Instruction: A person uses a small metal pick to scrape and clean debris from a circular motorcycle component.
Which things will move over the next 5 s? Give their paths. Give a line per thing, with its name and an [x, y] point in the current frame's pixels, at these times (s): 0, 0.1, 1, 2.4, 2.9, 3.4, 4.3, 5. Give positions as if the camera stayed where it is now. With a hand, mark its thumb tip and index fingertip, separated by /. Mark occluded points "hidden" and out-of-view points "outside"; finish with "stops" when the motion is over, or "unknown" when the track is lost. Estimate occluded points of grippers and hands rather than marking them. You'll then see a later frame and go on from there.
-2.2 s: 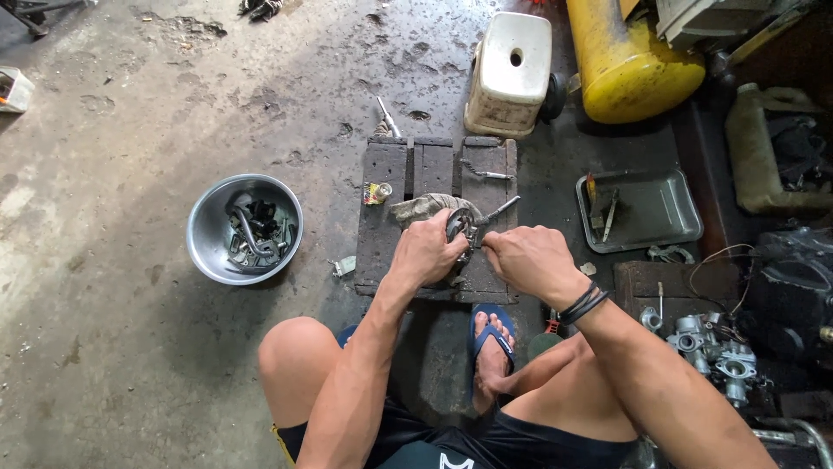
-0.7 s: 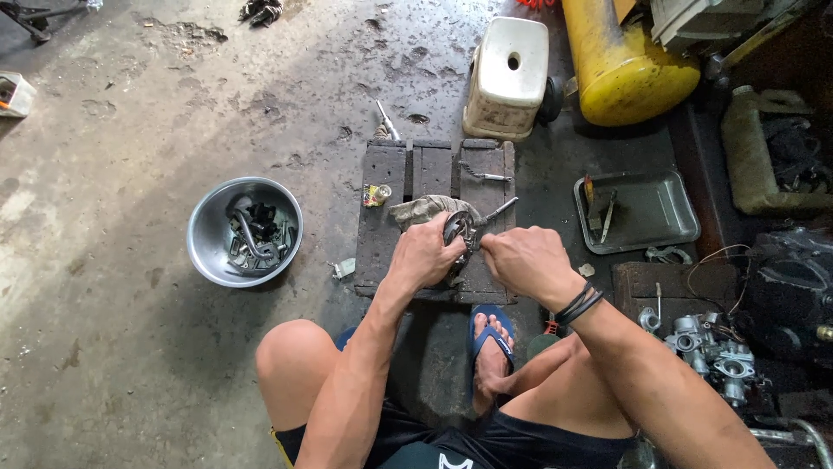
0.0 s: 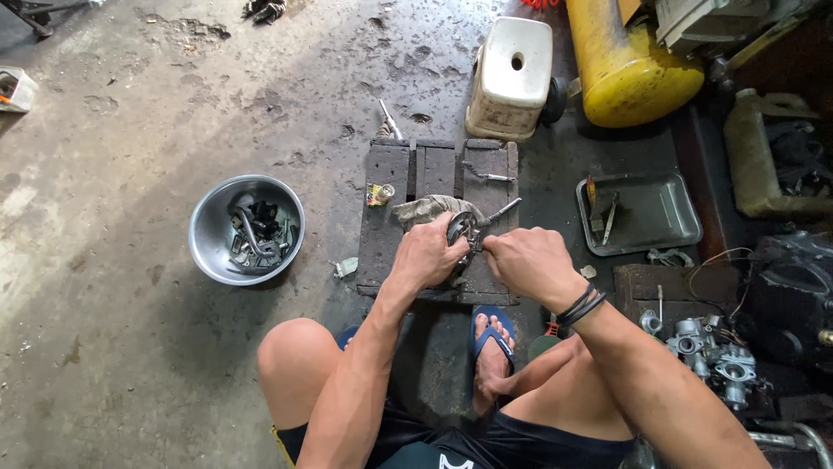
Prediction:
circular metal motorcycle plate: [462, 241] [462, 241] [462, 242] [455, 243] [447, 254] [445, 258] [493, 266] [503, 271]
small thin metal pick: [480, 246] [481, 245] [480, 243] [478, 231] [464, 237] [461, 241] [543, 236] [526, 262]
left hand: [465, 242]/[457, 230] [464, 242]/[459, 229] [465, 244]/[458, 230] [455, 239]/[451, 228] [439, 246]/[428, 230] [436, 250]/[428, 233] [490, 265]/[482, 242] [499, 266]/[486, 247]
right hand: [494, 249]/[504, 256] [495, 243]/[504, 252] [493, 243]/[503, 252] [495, 237]/[495, 238] [477, 237]/[481, 238] [472, 242]/[483, 244] [554, 236]/[557, 234] [532, 266]/[534, 265]

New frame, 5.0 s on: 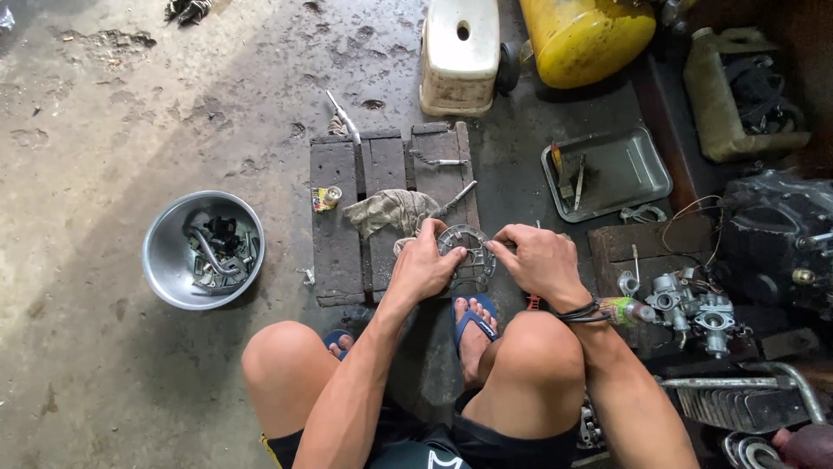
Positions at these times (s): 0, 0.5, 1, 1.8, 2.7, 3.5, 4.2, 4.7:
circular metal motorcycle plate: [466, 257] [466, 255] [467, 256] [468, 255] [468, 253] [467, 250] [469, 253] [467, 223]
small thin metal pick: [489, 244] [488, 246] [489, 245] [490, 245] [490, 238] hidden hidden [525, 152]
left hand: [461, 253]/[447, 234] [463, 252]/[447, 233] [464, 251]/[449, 232] [465, 251]/[450, 230] [466, 248]/[452, 229] [464, 243]/[448, 225] [465, 248]/[450, 229] [447, 222]/[433, 200]
right hand: [495, 247]/[498, 245] [495, 248]/[497, 247] [503, 241]/[506, 237] [496, 245]/[503, 245] [495, 238]/[502, 239] [494, 239]/[500, 236] [506, 233]/[509, 232] [524, 166]/[525, 154]

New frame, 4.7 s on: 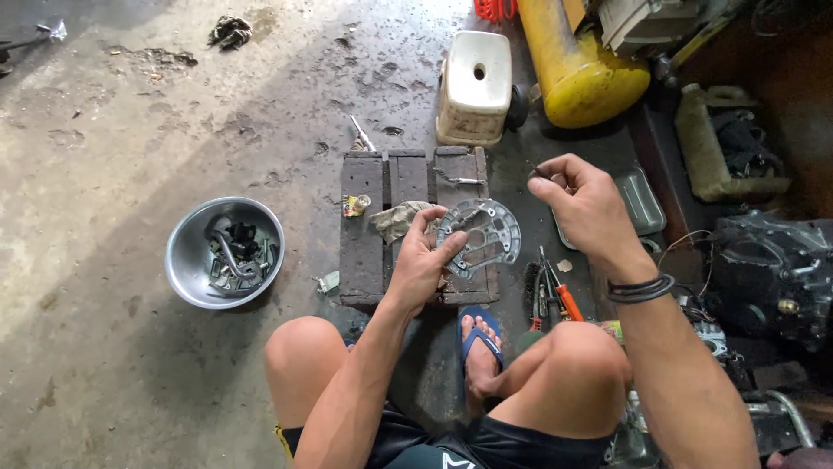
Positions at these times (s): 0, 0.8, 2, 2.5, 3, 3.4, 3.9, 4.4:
circular metal motorcycle plate: [479, 236] [479, 229] [489, 244] [485, 236] [469, 236] [450, 240] [447, 236] [461, 247]
small thin metal pick: [535, 173] [522, 213] [533, 218] [531, 205] [523, 216] [513, 220] [500, 226] hidden
left hand: [462, 234]/[448, 215] [458, 234]/[445, 223] [494, 260]/[468, 236] [491, 266]/[456, 214] [467, 260]/[436, 208] [460, 256]/[439, 228] [461, 252]/[449, 232] [473, 263]/[469, 245]
right hand: [534, 186]/[534, 175] [528, 226]/[509, 217] [524, 219]/[517, 211] [527, 210]/[518, 206] [519, 224]/[513, 216] [498, 230]/[488, 227] [506, 228]/[509, 231] [503, 229]/[509, 230]

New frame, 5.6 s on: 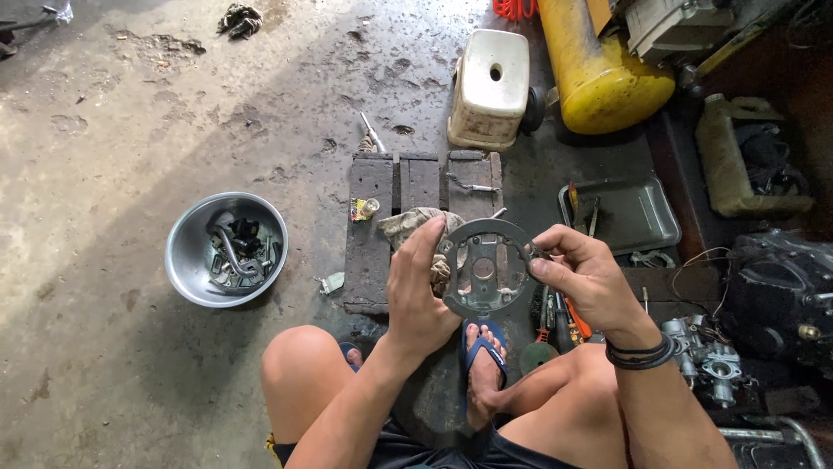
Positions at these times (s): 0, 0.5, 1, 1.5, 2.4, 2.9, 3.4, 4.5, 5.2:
circular metal motorcycle plate: [484, 268] [484, 267] [490, 265] [493, 253] [497, 255] [497, 255] [497, 259] [477, 278] [498, 303]
small thin metal pick: [544, 254] [541, 250] [542, 245] [542, 230] [546, 233] [548, 238] [550, 245] [515, 241] [523, 238]
left hand: [484, 275]/[440, 221] [480, 274]/[443, 220] [489, 283]/[448, 224] [509, 314]/[441, 217] [504, 311]/[441, 221] [508, 307]/[446, 221] [502, 303]/[447, 229] [428, 243]/[455, 237] [458, 256]/[490, 243]
right hand: [537, 262]/[529, 253] [534, 260]/[525, 250] [535, 254]/[528, 243] [545, 236]/[537, 234] [553, 245]/[542, 233] [551, 247]/[547, 236] [552, 258]/[549, 243] [509, 251]/[507, 243] [505, 250]/[509, 239]

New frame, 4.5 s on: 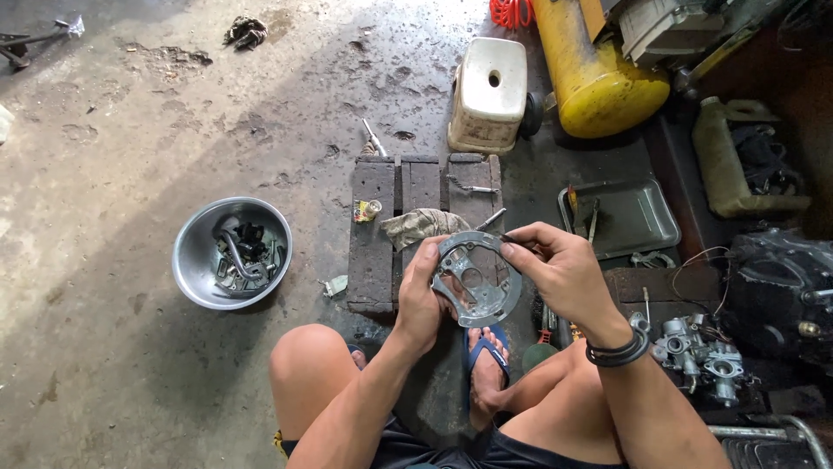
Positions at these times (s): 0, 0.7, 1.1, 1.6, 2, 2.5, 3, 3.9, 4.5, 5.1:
circular metal motorcycle plate: [476, 278] [497, 302] [483, 275] [472, 261] [477, 266] stops
small thin metal pick: [513, 241] [521, 238] [575, 193] [496, 279] [477, 282] [480, 285] [485, 280] [491, 273] stops
left hand: [428, 243]/[455, 238] [457, 256]/[489, 244] [445, 260]/[462, 226] [422, 249]/[453, 231] [426, 249]/[465, 250] [431, 257]/[452, 253] [432, 259]/[452, 242] [430, 246]/[454, 243] [433, 247]/[455, 226] [436, 244]/[454, 210]
right hand: [507, 250]/[505, 243] [503, 250]/[507, 239] [582, 207]/[589, 184] [478, 281]/[470, 274] [466, 279]/[458, 276] [459, 282]/[460, 281] [460, 279]/[463, 280] [464, 269]/[467, 271] [465, 273]/[469, 278] [467, 269]/[468, 269]

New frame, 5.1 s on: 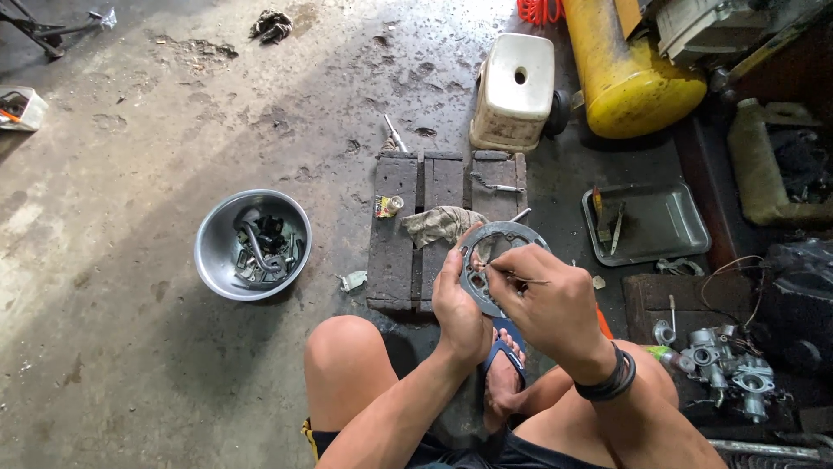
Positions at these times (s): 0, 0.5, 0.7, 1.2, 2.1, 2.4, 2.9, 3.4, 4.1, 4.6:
small thin metal pick: [518, 278] [512, 280] [515, 282] [520, 286] [504, 298] [509, 290] stops
left hand: [460, 243]/[479, 209] [457, 247]/[478, 221] [459, 245]/[480, 216] [452, 244]/[470, 217] stops
right hand: [490, 270]/[492, 270] [483, 271]/[488, 274] [483, 275]/[488, 279] [483, 280]/[490, 281] [477, 290]/[481, 292] [484, 282]/[487, 289] [480, 285]/[482, 289] [479, 292]/[477, 294] [476, 286]/[473, 286] [472, 284]/[470, 287]

